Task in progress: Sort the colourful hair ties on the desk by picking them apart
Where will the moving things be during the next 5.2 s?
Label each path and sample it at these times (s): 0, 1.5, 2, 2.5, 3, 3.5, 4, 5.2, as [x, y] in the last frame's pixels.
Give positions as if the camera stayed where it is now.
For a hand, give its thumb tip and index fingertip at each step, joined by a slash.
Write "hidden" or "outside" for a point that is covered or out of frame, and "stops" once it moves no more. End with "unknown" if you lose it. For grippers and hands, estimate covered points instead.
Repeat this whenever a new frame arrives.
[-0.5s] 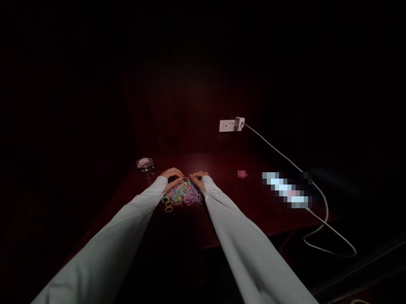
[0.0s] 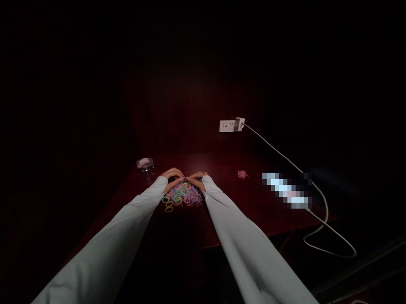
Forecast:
small pink hair tie: [185, 178] [240, 173] hidden hidden hidden hidden hidden hidden
left hand: [183, 177]/[183, 180] [178, 177]/[175, 182] [172, 169]/[175, 176] [176, 171]/[184, 175] stops
right hand: [185, 176]/[187, 180] [240, 168]/[241, 172] [245, 161]/[242, 161] [174, 194]/[174, 181] [174, 204]/[173, 184] [181, 185]/[180, 179] [187, 173]/[187, 170] [180, 189]/[178, 181]

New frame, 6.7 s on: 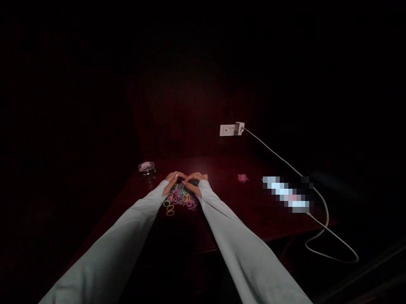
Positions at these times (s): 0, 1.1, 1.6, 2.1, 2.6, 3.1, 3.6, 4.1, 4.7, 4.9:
small pink hair tie: hidden [188, 178] [186, 180] [206, 173] [239, 176] hidden hidden hidden hidden hidden
left hand: [177, 174]/[185, 179] [184, 179]/[181, 188] [185, 179]/[182, 188] [182, 180]/[181, 186] [181, 182]/[180, 186] [179, 181]/[181, 183] [178, 175]/[184, 179] stops
right hand: [181, 181]/[183, 182] [190, 174]/[187, 179] [184, 177]/[185, 181] [209, 170]/[210, 175] [239, 171]/[241, 174] [248, 166]/[245, 164] [186, 197]/[186, 181] [186, 194]/[184, 185] [191, 181]/[190, 180] [191, 181]/[190, 180]

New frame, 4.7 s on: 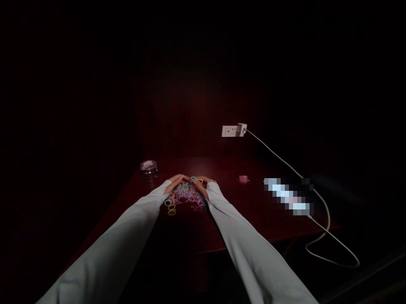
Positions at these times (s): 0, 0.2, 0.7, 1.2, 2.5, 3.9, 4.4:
left hand: [183, 176]/[188, 181] [183, 176]/[188, 180] [185, 178]/[189, 180] [183, 194]/[185, 189] [186, 183]/[182, 184] [179, 187]/[184, 189] [183, 183]/[185, 186]
right hand: [193, 181]/[192, 180] [193, 181]/[192, 180] [199, 179]/[196, 179] [192, 192]/[190, 184] [189, 193]/[187, 182] [189, 195]/[190, 196] [189, 198]/[189, 196]

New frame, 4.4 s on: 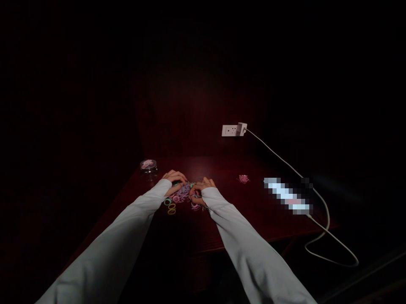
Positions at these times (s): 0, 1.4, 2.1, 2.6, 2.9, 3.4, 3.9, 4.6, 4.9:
small pink hair tie: hidden hidden [204, 176] [239, 171] [241, 176] hidden hidden hidden hidden
left hand: [183, 183]/[185, 186] [184, 182]/[185, 185] [183, 181]/[184, 184] [180, 182]/[181, 184] [180, 182]/[181, 185] [175, 189]/[186, 177] [180, 190]/[189, 182] stops
right hand: [188, 198]/[189, 196] [187, 193]/[190, 194] [205, 171]/[206, 175] [238, 167]/[238, 171] [242, 171]/[242, 172] [229, 170]/[227, 168] [185, 191]/[184, 189] stops

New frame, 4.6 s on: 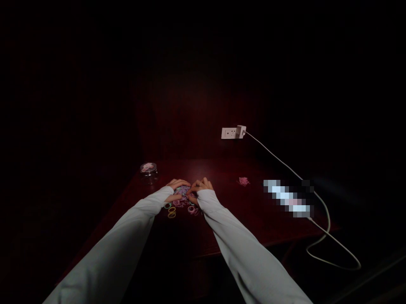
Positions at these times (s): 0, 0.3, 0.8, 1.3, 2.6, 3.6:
small pink hair tie: hidden hidden hidden [187, 189] [217, 172] hidden
left hand: [182, 196]/[190, 186] [180, 196]/[190, 186] [179, 195]/[190, 184] [182, 185]/[179, 189] [182, 185]/[182, 187] [183, 189]/[187, 185]
right hand: [186, 196]/[186, 195] [187, 196]/[187, 194] [186, 197]/[188, 197] [185, 189]/[186, 190] [217, 171]/[216, 174] [216, 181]/[215, 172]

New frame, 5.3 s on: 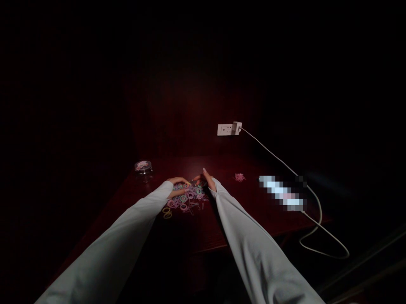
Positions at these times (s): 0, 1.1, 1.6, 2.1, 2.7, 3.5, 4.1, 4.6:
left hand: [188, 189]/[189, 186] [184, 182]/[184, 177] [182, 180]/[183, 177] [180, 185]/[182, 183] [184, 193]/[183, 190] [185, 188]/[186, 190] [185, 189]/[184, 193] [183, 185]/[180, 193]
right hand: [203, 165]/[192, 181] [196, 173]/[192, 183] [195, 173]/[191, 185] [192, 183]/[191, 184] [191, 183]/[191, 187] [188, 188]/[189, 186] [188, 191]/[188, 190] [190, 189]/[190, 190]

